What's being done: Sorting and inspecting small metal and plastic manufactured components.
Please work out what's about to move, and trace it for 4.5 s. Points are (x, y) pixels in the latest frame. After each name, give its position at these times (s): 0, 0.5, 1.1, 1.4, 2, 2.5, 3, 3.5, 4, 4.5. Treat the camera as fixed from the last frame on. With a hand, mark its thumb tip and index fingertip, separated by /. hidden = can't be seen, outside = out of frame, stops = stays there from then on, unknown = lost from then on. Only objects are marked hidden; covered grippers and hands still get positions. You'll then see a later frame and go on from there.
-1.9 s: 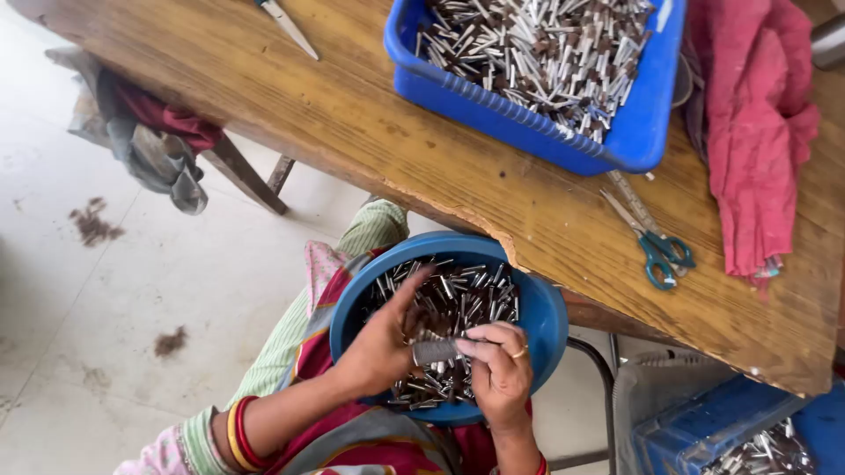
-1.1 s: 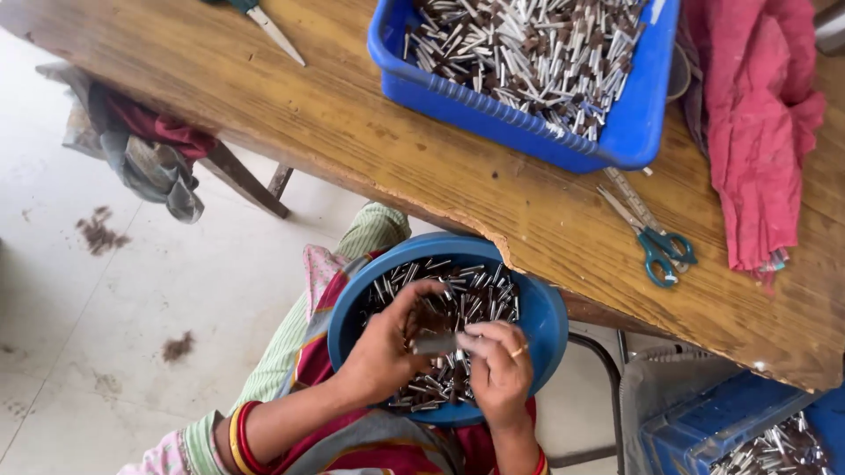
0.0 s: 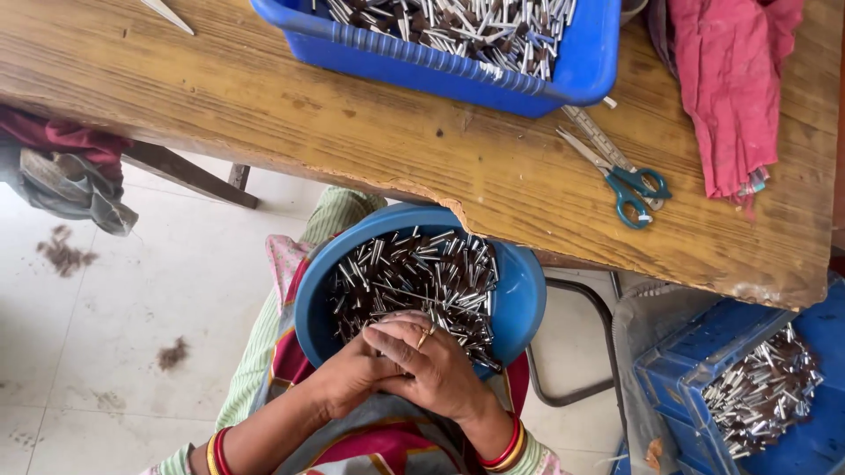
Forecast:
round blue plastic basin: (420, 297) (420, 297) (420, 297) (420, 297) (420, 297) (420, 297) (405, 303) (402, 291) (367, 271) (280, 267)
small grey comb: hidden (414, 277) (425, 299) (407, 309) (562, 361) (492, 312) (524, 329) (562, 351) (438, 399) (465, 352)
bunch of metal brush tips: (389, 347) (378, 336) (403, 336) (390, 335) (498, 382) hidden hidden hidden hidden hidden
left hand: (407, 361)/(414, 331) (389, 321)/(396, 283) (418, 365)/(405, 265) (409, 354)/(391, 261) (518, 401)/(523, 377) (566, 428)/(611, 405) (422, 337)/(455, 310) (433, 282)/(447, 273) (296, 243)/(285, 204) (228, 250)/(192, 210)
right hand: (368, 397)/(368, 330) (438, 298)/(433, 284) (440, 310)/(431, 305) (428, 312)/(419, 306) (547, 376)/(536, 360) (525, 373)/(505, 347) (533, 342)/(515, 325) (537, 358)/(532, 359) (444, 404)/(451, 387) (457, 365)/(460, 344)

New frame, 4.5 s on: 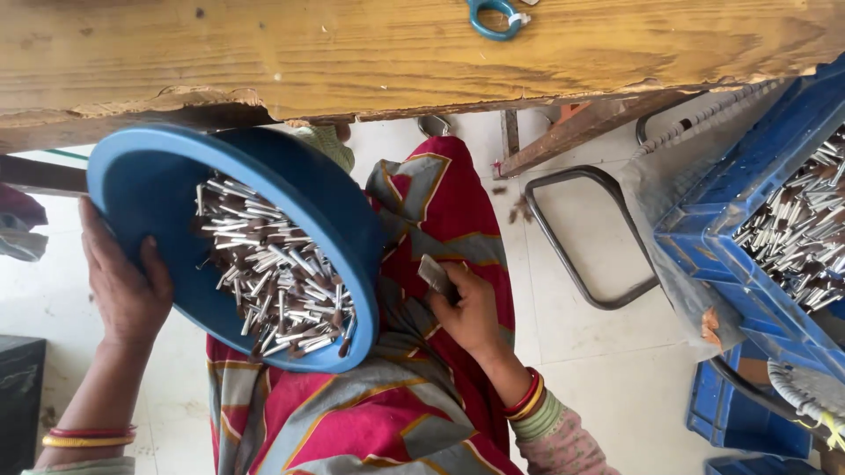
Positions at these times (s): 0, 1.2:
round blue plastic basin: (238, 248) (301, 269)
small grey comb: (437, 277) (486, 225)
left hand: (147, 241)/(79, 207) (194, 265)/(148, 223)
right hand: (433, 293)/(429, 270) (459, 230)/(450, 224)

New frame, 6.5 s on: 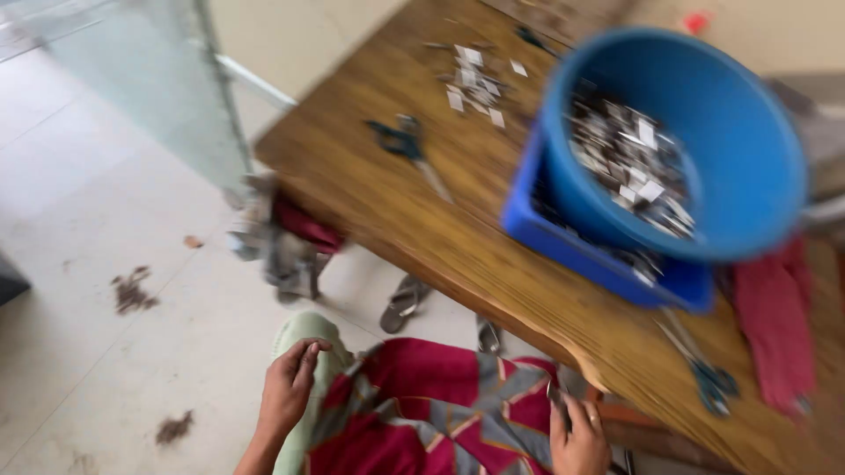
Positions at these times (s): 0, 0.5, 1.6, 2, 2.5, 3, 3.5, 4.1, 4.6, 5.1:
round blue plastic basin: (671, 145) (671, 145) (671, 145) (671, 145) (671, 145) (671, 145) (637, 160) outside outside outside
small grey comb: (553, 396) outside outside outside outside outside outside outside outside outside
left hand: (316, 345)/(326, 350) (388, 379)/(376, 392) (458, 429)/(441, 426) (465, 358)/(455, 353) (438, 400)/(440, 394) (562, 414)/(550, 401) (615, 116)/(599, 71) outside/(481, 455) (423, 473)/(428, 425) (510, 474)/(538, 446)
right hand: (559, 431)/(573, 421) outside outside outside outside outside (816, 276)/outside outside outside outside

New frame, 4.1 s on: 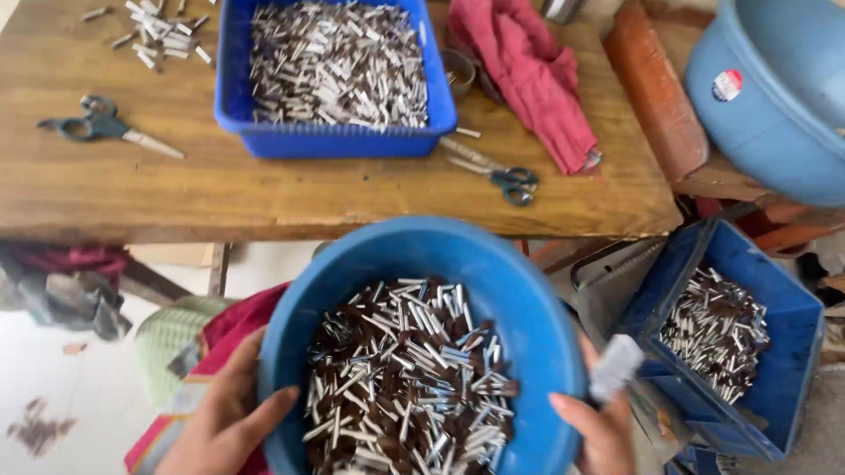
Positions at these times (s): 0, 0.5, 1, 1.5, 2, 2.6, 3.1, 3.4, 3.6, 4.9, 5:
round blue plastic basin: (422, 363) (400, 354) (392, 343) (389, 337) stops
small grey comb: (614, 368) (515, 341) (490, 311) (402, 270) (394, 292) (396, 283) hidden hidden hidden (406, 297) (406, 297)
silver brush tip with brown bristles: hidden hidden hidden hidden hidden hidden hidden (411, 296) (446, 232) (412, 209) (413, 212)
left hand: (291, 395)/(284, 325) (313, 379)/(294, 344) (392, 331)/(401, 296) (395, 354)/(398, 336) (386, 333)/(408, 332) (407, 361)/(406, 339) (373, 315)/(377, 307) (400, 314)/(399, 312) (394, 322)/(399, 306) (399, 227)/(401, 213) (396, 231)/(404, 215)
right hand: (561, 401)/(568, 322) (485, 350)/(496, 315) (475, 315)/(488, 291) (396, 303)/(393, 274) (379, 347)/(388, 321) (426, 309)/(415, 297) (398, 310)/(396, 290) (413, 304)/(415, 294) (439, 244)/(438, 242) (410, 206)/(405, 207) (411, 207)/(406, 209)

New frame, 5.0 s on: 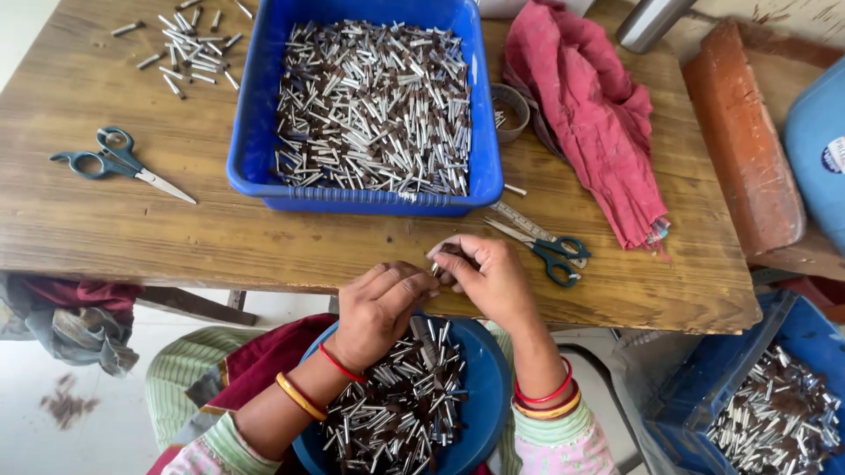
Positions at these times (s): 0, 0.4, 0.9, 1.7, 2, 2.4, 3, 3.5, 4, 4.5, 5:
round blue plastic basin: (400, 402) (400, 402) (400, 402) (400, 402) (400, 402) (400, 402) (400, 402) (404, 391) (411, 387) stops
silver brush tip with brown bristles: (512, 189) (512, 189) (512, 189) (486, 231) (479, 244) (452, 264) (447, 258) (538, 182) stops
silver brush tip with brown bristles: (441, 261) (439, 264) (428, 332) hidden hidden hidden hidden hidden hidden hidden hidden
left hand: (420, 292)/(431, 279) (417, 305)/(426, 295) (411, 337)/(421, 335) (360, 354)/(365, 330) (362, 316)/(367, 297) (438, 280)/(436, 268) (415, 294)/(419, 283) (319, 383)/(325, 367) (408, 386)/(410, 370) (409, 376)/(420, 370) (421, 403)/(421, 358)
right hand: (440, 256)/(433, 256) (438, 257)/(434, 258) (445, 335)/(444, 328) (498, 198)/(499, 180) (476, 254)/(467, 243) (458, 264)/(450, 258) (456, 253)/(449, 247) (434, 358)/(435, 338) (443, 357)/(439, 326) (399, 409)/(399, 351) (394, 431)/(387, 362)

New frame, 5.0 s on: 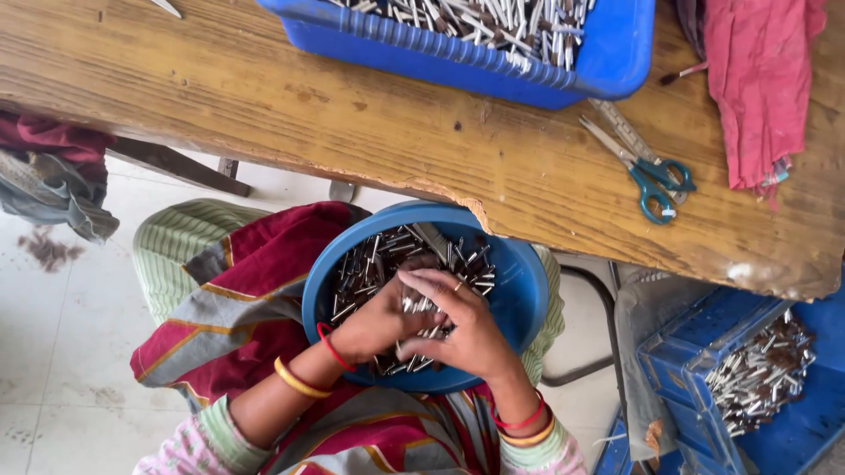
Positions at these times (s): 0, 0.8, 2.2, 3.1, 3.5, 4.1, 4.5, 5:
bundle of silver brush tips: (422, 311) (427, 327) (461, 306) (381, 339) (367, 319) (380, 324) hidden hidden
silver brush tip with brown bristles: hidden hidden hidden hidden (414, 295) (396, 302) (442, 293) (528, 178)
left hand: (436, 319)/(441, 270) (438, 331)/(444, 292) (414, 337)/(427, 300) (396, 341)/(402, 323) (365, 288)/(383, 287) (383, 293)/(394, 280) (381, 288)/(389, 262) (396, 275)/(408, 253)
right hand: (406, 345)/(410, 274) (394, 359)/(421, 282) (476, 278)/(472, 291) (385, 264)/(392, 256) (413, 298)/(412, 284) (399, 310)/(408, 300) (454, 295)/(439, 290) (534, 197)/(525, 183)

